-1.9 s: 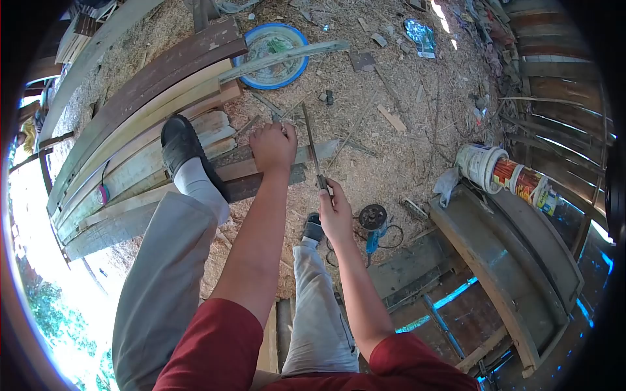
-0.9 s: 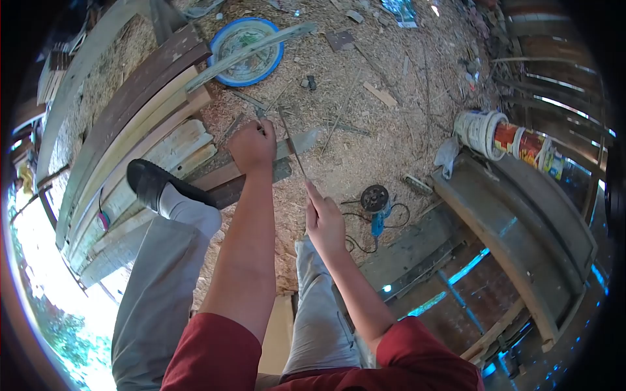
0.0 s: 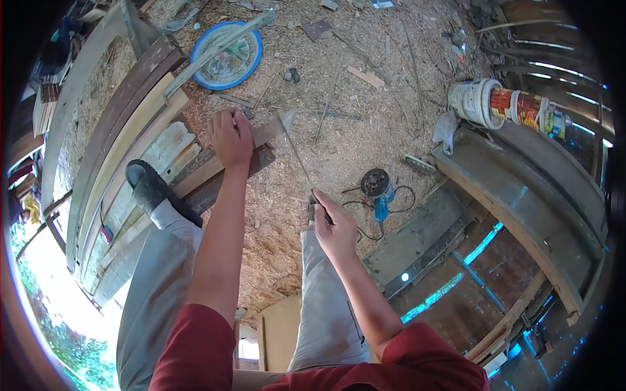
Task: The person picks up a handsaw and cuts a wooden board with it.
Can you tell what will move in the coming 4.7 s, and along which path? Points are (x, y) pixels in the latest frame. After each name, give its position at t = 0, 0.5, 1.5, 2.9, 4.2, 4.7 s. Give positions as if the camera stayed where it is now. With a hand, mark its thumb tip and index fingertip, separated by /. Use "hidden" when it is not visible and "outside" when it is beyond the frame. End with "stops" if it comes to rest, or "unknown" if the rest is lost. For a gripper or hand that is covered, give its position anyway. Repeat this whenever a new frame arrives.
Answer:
handsaw with black handle: (304, 171) (306, 162) (286, 139) (275, 142) (265, 137) (263, 137)
left hand: (241, 115)/(235, 114) (261, 148)/(252, 135) (256, 132)/(247, 133) (244, 133)/(235, 117) (230, 117)/(230, 124) (231, 116)/(232, 128)
right hand: (319, 206)/(318, 190) (322, 198)/(321, 183) (303, 173)/(301, 157) (293, 173)/(291, 158) (285, 173)/(281, 156) (284, 173)/(280, 155)

